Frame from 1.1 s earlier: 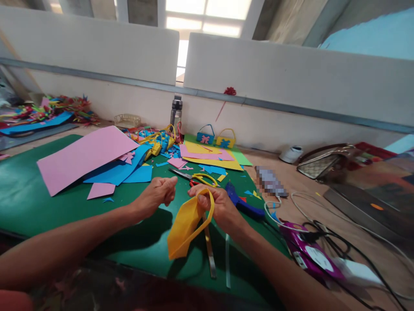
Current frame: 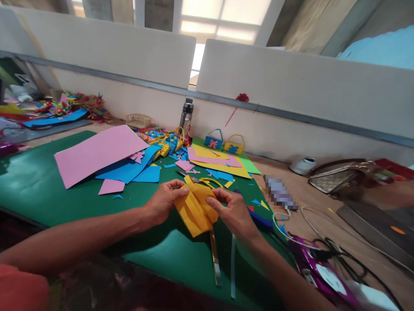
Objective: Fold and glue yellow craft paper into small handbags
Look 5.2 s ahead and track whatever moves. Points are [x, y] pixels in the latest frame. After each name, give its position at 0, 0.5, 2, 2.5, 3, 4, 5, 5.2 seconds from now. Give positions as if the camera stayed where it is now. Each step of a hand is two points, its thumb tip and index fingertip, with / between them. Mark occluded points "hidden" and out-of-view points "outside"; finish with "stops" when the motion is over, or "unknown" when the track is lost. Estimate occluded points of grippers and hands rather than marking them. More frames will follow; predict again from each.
yellow paper handbag: [196, 208] [196, 212] [205, 212] [202, 220] [201, 219] [201, 238] stops
left hand: [193, 189]/[186, 188] [195, 194]/[197, 191] [193, 198]/[191, 201] [190, 202]/[186, 204] [188, 201]/[186, 202] [195, 217]/[196, 220] [199, 215]/[193, 215] [200, 217]/[194, 216]
right hand: [206, 196]/[206, 196] [209, 194]/[207, 197] [215, 203]/[209, 202] [211, 210]/[208, 216] [211, 209]/[206, 214] [203, 208]/[201, 217] [212, 207]/[204, 211] [208, 214]/[200, 218]

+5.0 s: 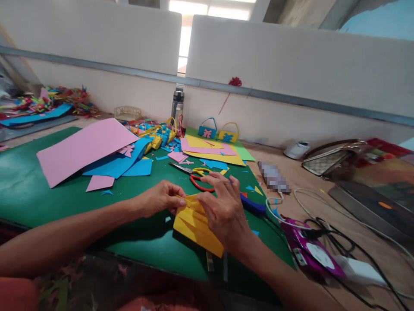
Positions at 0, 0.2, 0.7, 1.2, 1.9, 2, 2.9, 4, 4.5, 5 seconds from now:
yellow paper handbag: [197, 225] [197, 226] [196, 230] [201, 218] [198, 200] [198, 201] [198, 213] stops
blue hot glue gun: [243, 199] [243, 199] [243, 199] [235, 193] [264, 180] [272, 170] [229, 196] [229, 208] [227, 209] [228, 212]
left hand: [191, 204]/[185, 205] [191, 206]/[186, 206] [189, 208]/[189, 211] [185, 197]/[182, 199] [182, 188]/[180, 188] [182, 189]/[180, 188] [184, 194]/[182, 198] stops
right hand: [203, 195]/[196, 200] [200, 202]/[193, 207] [193, 205]/[192, 211] [240, 198]/[238, 190] [257, 187]/[257, 183] [260, 186]/[260, 194] [232, 211]/[240, 232] [231, 219]/[227, 223] [229, 222]/[222, 222] [233, 223]/[224, 217]

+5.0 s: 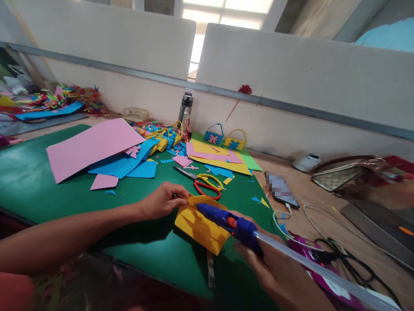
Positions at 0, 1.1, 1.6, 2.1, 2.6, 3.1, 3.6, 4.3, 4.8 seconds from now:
yellow paper handbag: [202, 225] [202, 217] [204, 223] [202, 224] [202, 224] [206, 228] [205, 230] [203, 232] [202, 232]
blue hot glue gun: [234, 225] [269, 193] [237, 200] [240, 198] stops
left hand: [188, 201]/[188, 205] [187, 199]/[185, 199] [189, 199]/[185, 200] [190, 202]/[186, 201] [192, 205]/[185, 204] [192, 207]/[186, 206] [191, 208]/[185, 208] stops
right hand: [239, 237]/[228, 229] [264, 199]/[261, 184] [262, 209]/[245, 195] [212, 204]/[210, 206] [213, 205]/[208, 202] [216, 204]/[211, 196] [214, 205]/[211, 197] [212, 207]/[209, 197] [211, 209]/[207, 195]

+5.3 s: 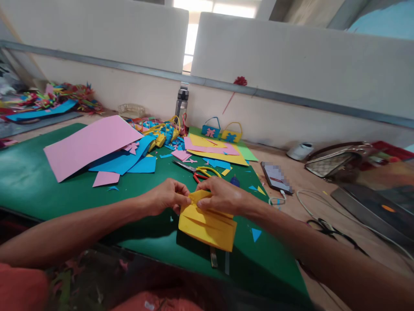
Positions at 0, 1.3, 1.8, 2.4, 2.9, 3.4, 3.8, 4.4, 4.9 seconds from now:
yellow paper handbag: [207, 223] [207, 218] [206, 208] [206, 220] [195, 169] [201, 183] [203, 201] stops
slim yellow-handled metal craft knife: [213, 256] [213, 256] [213, 256] [213, 256] [212, 228] [200, 227] [208, 181] [208, 187] [205, 187]
left hand: [192, 202]/[188, 201] [191, 199]/[189, 198] [189, 193]/[185, 193] [193, 194]/[188, 194] [180, 163]/[176, 164] [186, 174]/[181, 176] [188, 187]/[186, 189] [188, 190]/[187, 192] [188, 190]/[190, 195]
right hand: [202, 204]/[200, 204] [198, 200]/[198, 200] [235, 177]/[231, 174] [235, 182]/[229, 177] [204, 211]/[214, 215] [212, 229]/[209, 235] [228, 187]/[214, 182] [224, 193]/[211, 188] [227, 198]/[211, 190]

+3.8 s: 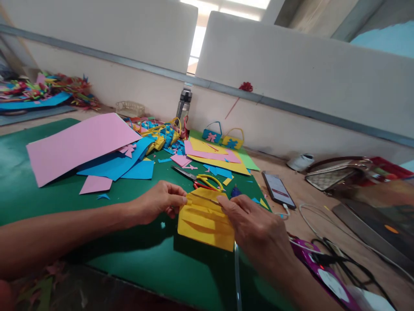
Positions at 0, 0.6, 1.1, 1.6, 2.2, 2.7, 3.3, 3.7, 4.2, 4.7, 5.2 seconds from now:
yellow paper handbag: [206, 219] [205, 223] [205, 220] [205, 222] [206, 222] [197, 254] [187, 277] [186, 278] [185, 277] [203, 241] [206, 225]
slim yellow-handled metal craft knife: [217, 203] [214, 208] [213, 210] [218, 212] [218, 214] [228, 214] [214, 221] [212, 223] [217, 229] [228, 212] [219, 217]
left hand: [189, 201]/[187, 203] [189, 205]/[188, 207] [189, 206]/[191, 211] [190, 207]/[191, 210] [191, 205]/[190, 209] [185, 215]/[183, 219] [181, 226]/[180, 229] [181, 226]/[179, 230] [181, 227]/[178, 230] [187, 211]/[184, 212] [191, 207]/[187, 208]
right hand: [235, 206]/[218, 198] [229, 211]/[214, 204] [235, 221]/[216, 208] [241, 224]/[221, 210] [245, 230]/[219, 210] [239, 211]/[223, 215] [233, 215]/[213, 220] [229, 216]/[211, 223] [231, 222]/[217, 233] [232, 213]/[222, 213] [226, 216]/[218, 222]

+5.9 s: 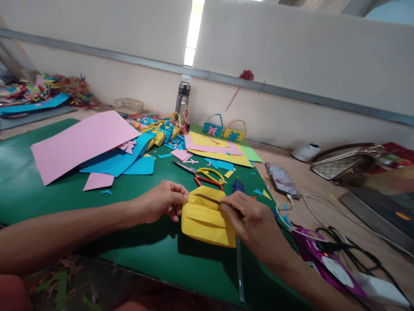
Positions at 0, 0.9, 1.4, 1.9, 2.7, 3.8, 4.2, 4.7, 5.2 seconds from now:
yellow paper handbag: [208, 218] [197, 224] [200, 232] [201, 235] [205, 239] [201, 219] [203, 218] [206, 216] [192, 227]
slim yellow-handled metal craft knife: [219, 202] [223, 198] [215, 187] [203, 196] [203, 196] hidden hidden hidden hidden
left hand: [192, 200]/[188, 201] [182, 201]/[179, 204] [187, 205]/[182, 205] [191, 208]/[187, 209] [191, 213]/[187, 216] [192, 202]/[187, 205] [194, 201]/[184, 204] [195, 185]/[193, 192] [209, 203]/[203, 206]
right hand: [226, 202]/[219, 206] [227, 197]/[219, 196] [218, 192]/[210, 191] [203, 206]/[205, 214] [205, 202]/[210, 215] [224, 217]/[231, 225] [226, 208]/[231, 222] [231, 206]/[229, 212] [214, 201]/[207, 202]

